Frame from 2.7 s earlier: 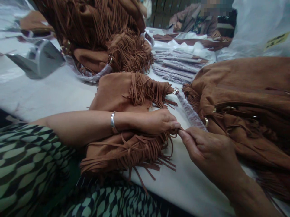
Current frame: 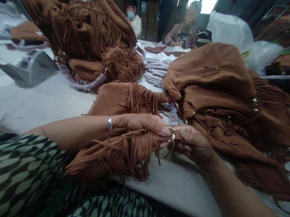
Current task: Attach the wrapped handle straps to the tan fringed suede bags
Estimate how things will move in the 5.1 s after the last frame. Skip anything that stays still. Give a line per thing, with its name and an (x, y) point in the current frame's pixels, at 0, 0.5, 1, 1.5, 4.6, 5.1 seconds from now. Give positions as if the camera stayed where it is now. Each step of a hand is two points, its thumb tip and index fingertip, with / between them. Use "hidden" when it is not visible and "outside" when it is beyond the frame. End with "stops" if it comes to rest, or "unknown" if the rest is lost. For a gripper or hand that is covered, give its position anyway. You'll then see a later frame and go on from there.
tan fringed suede bag: (120, 136) (118, 133) (118, 133) (118, 132) (119, 104) outside
plastic-wrapped handle strap: (174, 118) (176, 119) (174, 119) (175, 119) (195, 87) outside
left hand: (173, 135)/(165, 147) (169, 146)/(157, 146) (167, 156)/(154, 154) (168, 158)/(160, 152) (131, 88)/(130, 86) outside
right hand: (180, 132)/(179, 144) (171, 134)/(178, 148) (170, 139)/(178, 151) (172, 132)/(181, 143) unknown

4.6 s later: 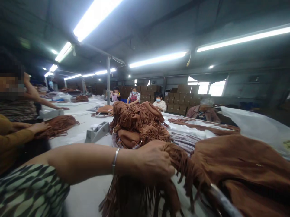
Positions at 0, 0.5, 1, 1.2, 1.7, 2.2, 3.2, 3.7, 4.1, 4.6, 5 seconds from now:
tan fringed suede bag: (145, 184) (132, 96) (129, 111) stops
plastic-wrapped handle strap: (229, 206) (164, 84) (161, 111) (161, 111) hidden hidden hidden hidden hidden hidden hidden
tan fringed suede bag: (240, 163) (240, 163) (253, 172) (253, 170) (207, 183) (155, 197) (192, 215) outside (157, 216) (160, 212) (164, 209)
plastic-wrapped handle strap: hidden hidden hidden hidden hidden hidden hidden hidden hidden (207, 162) (199, 131)
left hand: (162, 177)/(162, 174) (151, 97)/(148, 94) (206, 186)/(220, 182) (209, 159)/(209, 159) unknown

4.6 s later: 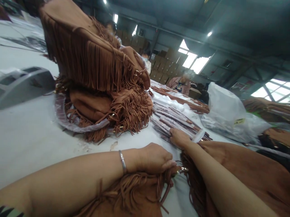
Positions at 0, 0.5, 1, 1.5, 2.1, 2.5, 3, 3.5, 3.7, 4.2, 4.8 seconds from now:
tan fringed suede bag: (131, 199) (136, 196) outside hidden hidden hidden hidden outside outside outside outside
plastic-wrapped handle strap: (188, 139) (201, 109) (286, 143) hidden hidden hidden hidden hidden outside outside outside
left hand: (176, 166)/(165, 166) (179, 166)/(173, 161) (180, 142)/(176, 154) unknown
right hand: (166, 137)/(168, 135) (199, 99)/(194, 110) outside unknown

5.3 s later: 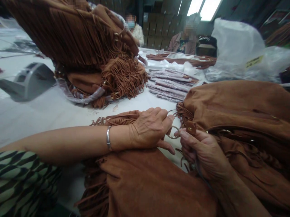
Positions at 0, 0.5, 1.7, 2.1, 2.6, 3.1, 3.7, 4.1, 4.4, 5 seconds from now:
tan fringed suede bag: (150, 184) (150, 190) (151, 191) (149, 201) (148, 203) (149, 193) (150, 192) (150, 190) stops
plastic-wrapped handle strap: (199, 169) (200, 178) (196, 174) (197, 183) (193, 181) (207, 183) (208, 192) (205, 187) (203, 187) (196, 184)
left hand: (177, 155)/(170, 120) (173, 164)/(169, 135) (173, 149)/(171, 136) (174, 147)/(175, 132) (173, 147)/(173, 133) (166, 137)/(168, 129) (164, 138)/(168, 132) (162, 139)/(168, 131) stops
right hand: (179, 131)/(178, 134) (171, 138)/(176, 144) (174, 136)/(178, 143) (176, 139)/(181, 142) (172, 138)/(177, 142) (179, 140)/(176, 148) (168, 148)/(174, 161) (164, 147)/(172, 160) (164, 149)/(170, 160) (164, 146)/(168, 153)

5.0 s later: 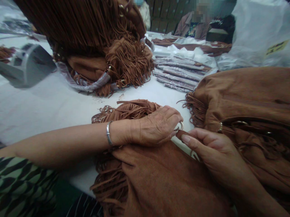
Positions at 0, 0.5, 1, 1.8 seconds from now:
tan fringed suede bag: (163, 178) (158, 178) (155, 176) (150, 172)
plastic-wrapped handle strap: (217, 175) (220, 170) (213, 172) (224, 169)
left hand: (176, 131)/(181, 122) (180, 140)/(184, 121) (173, 124)/(171, 124) (179, 127)/(177, 126)
right hand: (180, 136)/(182, 144) (189, 125)/(191, 135) (190, 131)/(184, 127) (192, 125)/(198, 140)

